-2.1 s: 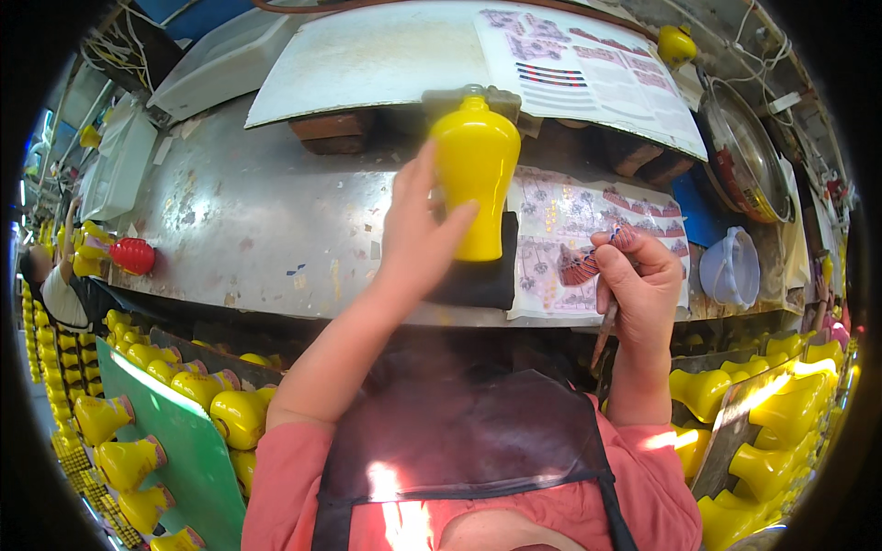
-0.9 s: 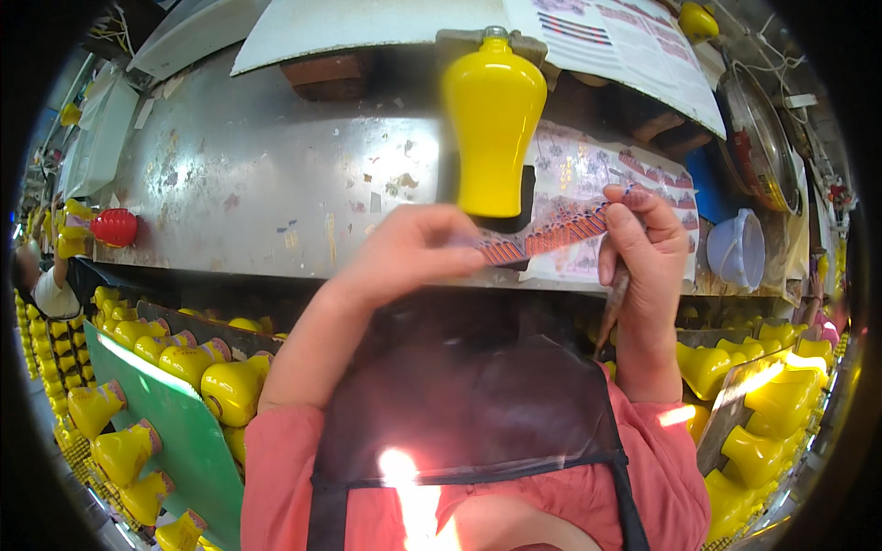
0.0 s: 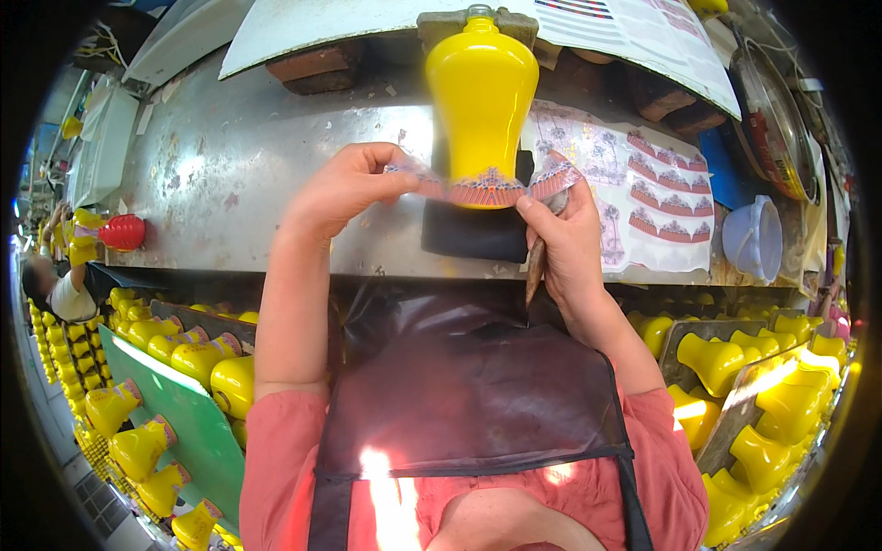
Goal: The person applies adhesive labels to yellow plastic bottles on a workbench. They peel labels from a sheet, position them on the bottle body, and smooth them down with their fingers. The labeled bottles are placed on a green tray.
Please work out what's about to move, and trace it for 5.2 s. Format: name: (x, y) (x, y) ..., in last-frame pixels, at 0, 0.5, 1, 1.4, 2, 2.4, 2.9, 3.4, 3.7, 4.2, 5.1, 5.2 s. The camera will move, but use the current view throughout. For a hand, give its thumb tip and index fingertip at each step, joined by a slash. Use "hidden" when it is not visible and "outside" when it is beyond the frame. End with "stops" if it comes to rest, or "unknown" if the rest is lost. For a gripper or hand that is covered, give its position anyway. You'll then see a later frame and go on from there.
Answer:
brown flat scraper: (535, 269) (547, 253) (537, 247) (555, 248) (531, 253) (531, 255) (534, 257) (566, 185) (525, 152) (528, 170) (527, 302) (513, 310)
left hand: (412, 184)/(409, 185) (476, 181)/(435, 113) (467, 188)/(429, 124) (455, 179)/(434, 129) (467, 185)/(441, 123) (464, 172)/(446, 122) (469, 171)/(446, 121) (478, 188)/(445, 111) (471, 191)/(445, 111) (423, 171)/(430, 132) (465, 230)/(441, 174) (469, 231)/(447, 176)
right hand: (520, 192)/(540, 164) (529, 181)/(547, 134) (510, 183)/(533, 118) (528, 169)/(535, 126) (504, 178)/(531, 119) (506, 179)/(528, 122) (506, 180)/(533, 117) (587, 126)/(561, 120) (534, 164)/(540, 129) (532, 177)/(542, 148) (528, 233)/(529, 180) (510, 250)/(527, 183)

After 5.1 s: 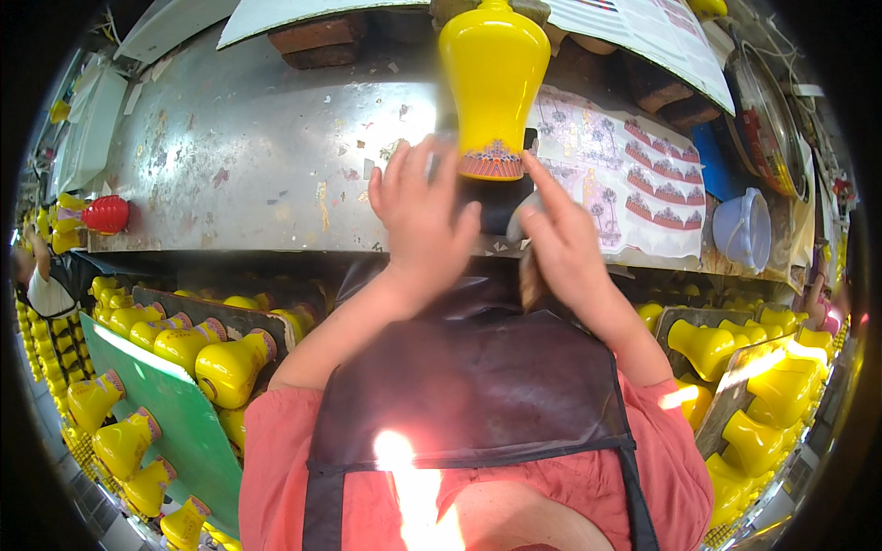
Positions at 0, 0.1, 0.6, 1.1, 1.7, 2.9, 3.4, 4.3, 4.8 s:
brown flat scraper: (531, 280) (515, 288) (522, 281) (510, 161) (500, 122) (515, 232) (521, 232) (555, 229) (564, 229)
left hand: (466, 207)/(445, 149) (470, 208)/(451, 150) (470, 203)/(449, 148) (466, 203)/(454, 145) (467, 213)/(442, 149) (482, 211)/(454, 145) (487, 181)/(470, 142) (501, 165)/(486, 89) (493, 176)/(456, 83)
right hand: (532, 209)/(533, 158) (513, 227)/(529, 162) (511, 212)/(527, 148) (518, 160)/(513, 130) (508, 140)/(500, 102) (486, 170)/(545, 88) (492, 165)/(550, 87) (519, 172)/(545, 102) (539, 150)/(534, 142)

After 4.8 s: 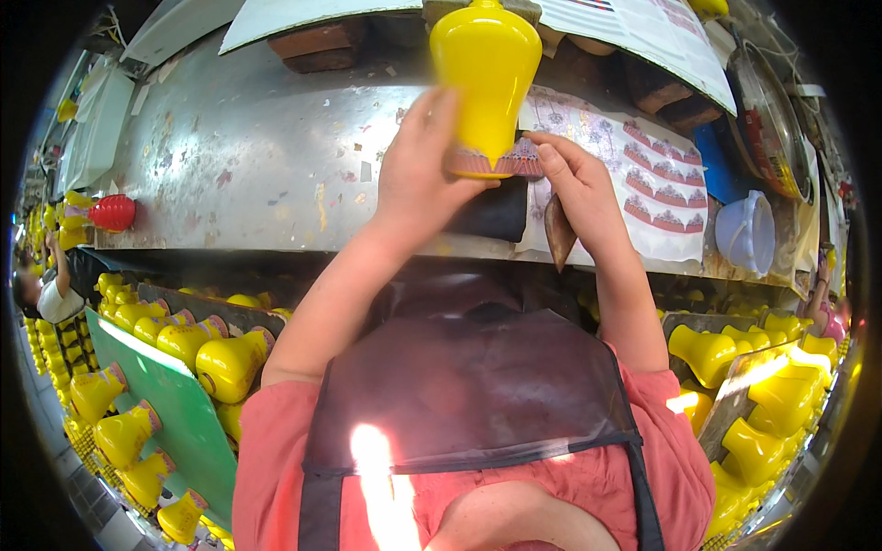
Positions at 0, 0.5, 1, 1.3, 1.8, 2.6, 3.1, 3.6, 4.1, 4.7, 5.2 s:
pink patterned decal strip: (496, 164) (495, 172) (490, 168) (481, 168) (480, 167) (480, 170) (483, 166) (487, 167) (488, 167) (464, 161) (470, 165)
brown flat scraper: (558, 231) (540, 246) (545, 240) (531, 241) (537, 236) (529, 237) (534, 236) (531, 238) (529, 240) (485, 162) (511, 182)
left hand: (487, 178)/(448, 86) (483, 174)/(441, 100) (488, 181)/(460, 90) (465, 154)/(437, 96) (488, 175)/(443, 94) (465, 149)/(439, 83) (459, 143)/(439, 86) (471, 148)/(440, 81) (486, 159)/(443, 85) (494, 187)/(441, 88) (484, 185)/(460, 93)
right hand: (533, 152)/(529, 144) (514, 171)/(515, 178) (521, 160)/(525, 152) (498, 159)/(514, 131) (501, 156)/(505, 128) (494, 155)/(501, 126) (504, 149)/(499, 122) (501, 152)/(502, 125) (504, 150)/(505, 126) (512, 164)/(507, 134) (519, 175)/(531, 144)

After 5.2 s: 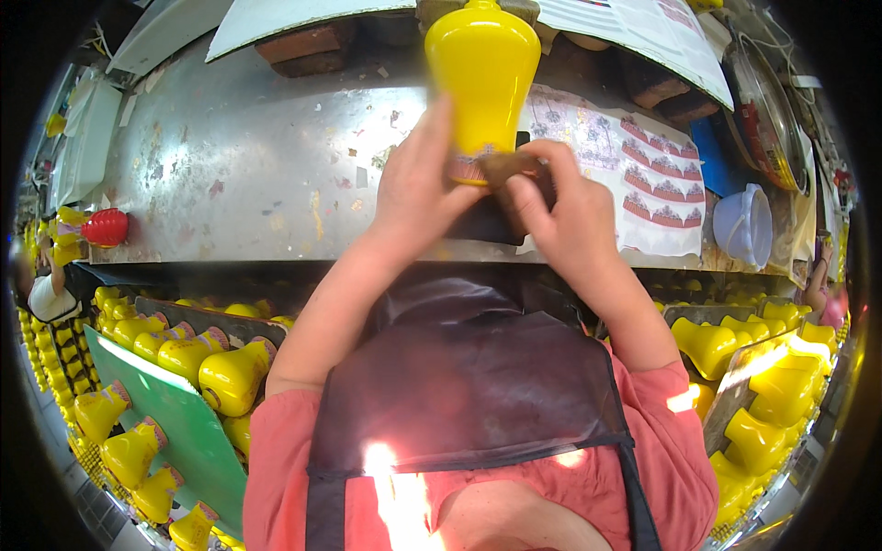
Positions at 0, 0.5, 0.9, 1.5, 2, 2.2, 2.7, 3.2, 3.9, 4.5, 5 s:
yellow bottle: (481, 85) (479, 85) (479, 81) (479, 83) (477, 82) (478, 84) (478, 83) (477, 80) (459, 69) (463, 64) (476, 75)
pink patterned decal strip: (469, 168) (471, 170) (476, 166) (470, 169) (479, 166) (466, 169) (473, 169) (456, 160) (442, 134) (434, 126) (465, 153)
brown flat scraper: (511, 186) (493, 158) (534, 180) (505, 196) (528, 184) (502, 192) (490, 160) (483, 165) (513, 87) (501, 118) (524, 163)
left hand: (482, 188)/(457, 95) (490, 185)/(469, 99) (474, 178)/(468, 96) (473, 171)/(462, 88) (478, 179)/(460, 89) (478, 176)/(466, 90) (486, 172)/(455, 79) (478, 176)/(441, 84) (428, 139)/(446, 108) (418, 141)/(455, 116) (471, 162)/(443, 99)
right hand: (520, 179)/(531, 146) (516, 157)/(512, 130) (533, 170)/(544, 146) (520, 185)/(531, 160) (521, 173)/(531, 149) (514, 178)/(526, 153) (519, 152)/(504, 123) (516, 158)/(503, 121) (518, 94)/(527, 53) (510, 105)/(529, 62) (519, 188)/(530, 169)

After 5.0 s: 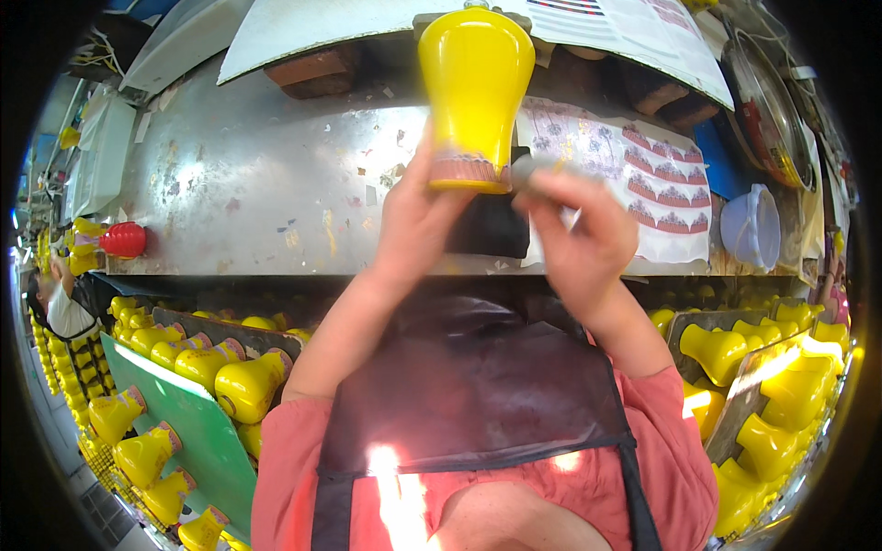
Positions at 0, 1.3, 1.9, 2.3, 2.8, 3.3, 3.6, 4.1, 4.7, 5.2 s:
yellow bottle: (474, 94) (480, 99) (472, 100) (478, 107) (480, 110) (458, 99) (460, 98) (477, 112) (470, 119) (461, 132)
pink patterned decal strip: (467, 171) (482, 178) (465, 178) (481, 189) (480, 193) (464, 184) (462, 175) (478, 207) (474, 203) (470, 214)
brown flat scraper: (521, 179) (528, 160) (513, 146) (501, 142) (539, 180) (531, 118) (518, 125) (496, 140) (756, 123) (765, 102)
left hand: (472, 179)/(444, 119) (488, 188)/(440, 98) (476, 191)/(429, 109) (483, 204)/(435, 116) (480, 111)/(431, 62) (393, 65)/(468, 53) (376, 67)/(479, 43) (443, 87)/(473, 73) (465, 138)/(407, 77) (459, 151)/(429, 102)
right hand: (518, 203)/(526, 185) (536, 153)/(541, 122) (519, 153)/(530, 113) (509, 161)/(503, 127) (538, 177)/(546, 154) (531, 124)/(548, 88) (513, 128)/(532, 89) (513, 148)/(509, 113) (770, 89)/(763, 99) (750, 70)/(749, 76)

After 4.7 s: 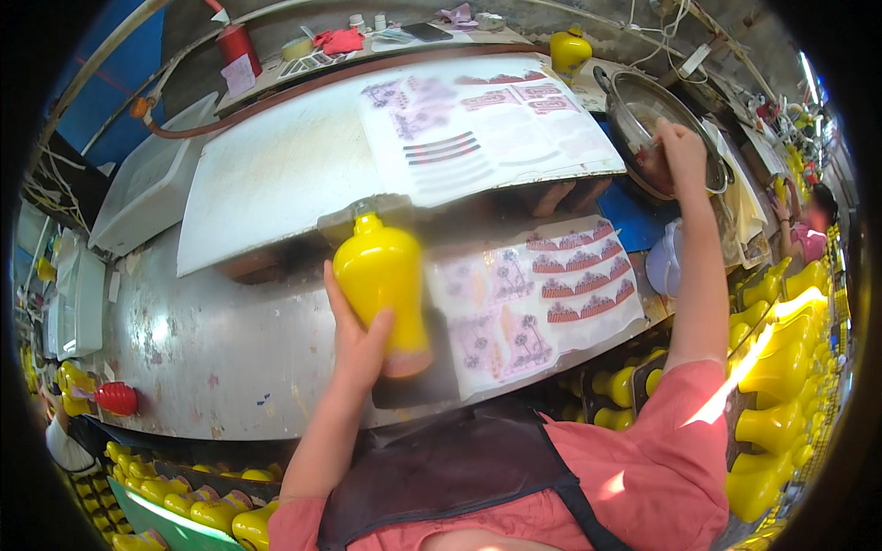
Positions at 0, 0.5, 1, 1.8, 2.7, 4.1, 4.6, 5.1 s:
brown flat scraper: (653, 165) (659, 132) (544, 150) (549, 211) hidden (462, 361) stops
label decal with Chinese characters: (488, 99) (488, 99) (484, 106) (517, 147) (359, 285) (388, 288) stops
left hand: (385, 312)/(328, 264) (383, 324)/(353, 279) (384, 324)/(330, 272) (384, 304)/(357, 259) (362, 280)/(334, 238) (370, 316)/(335, 268) (387, 315)/(343, 267) (392, 314)/(344, 266)
right hand: (657, 123)/(654, 136) (637, 109)/(638, 115) (524, 113)/(518, 112) (542, 184)/(537, 165) (417, 313)/(410, 293) (421, 311)/(432, 232) stops

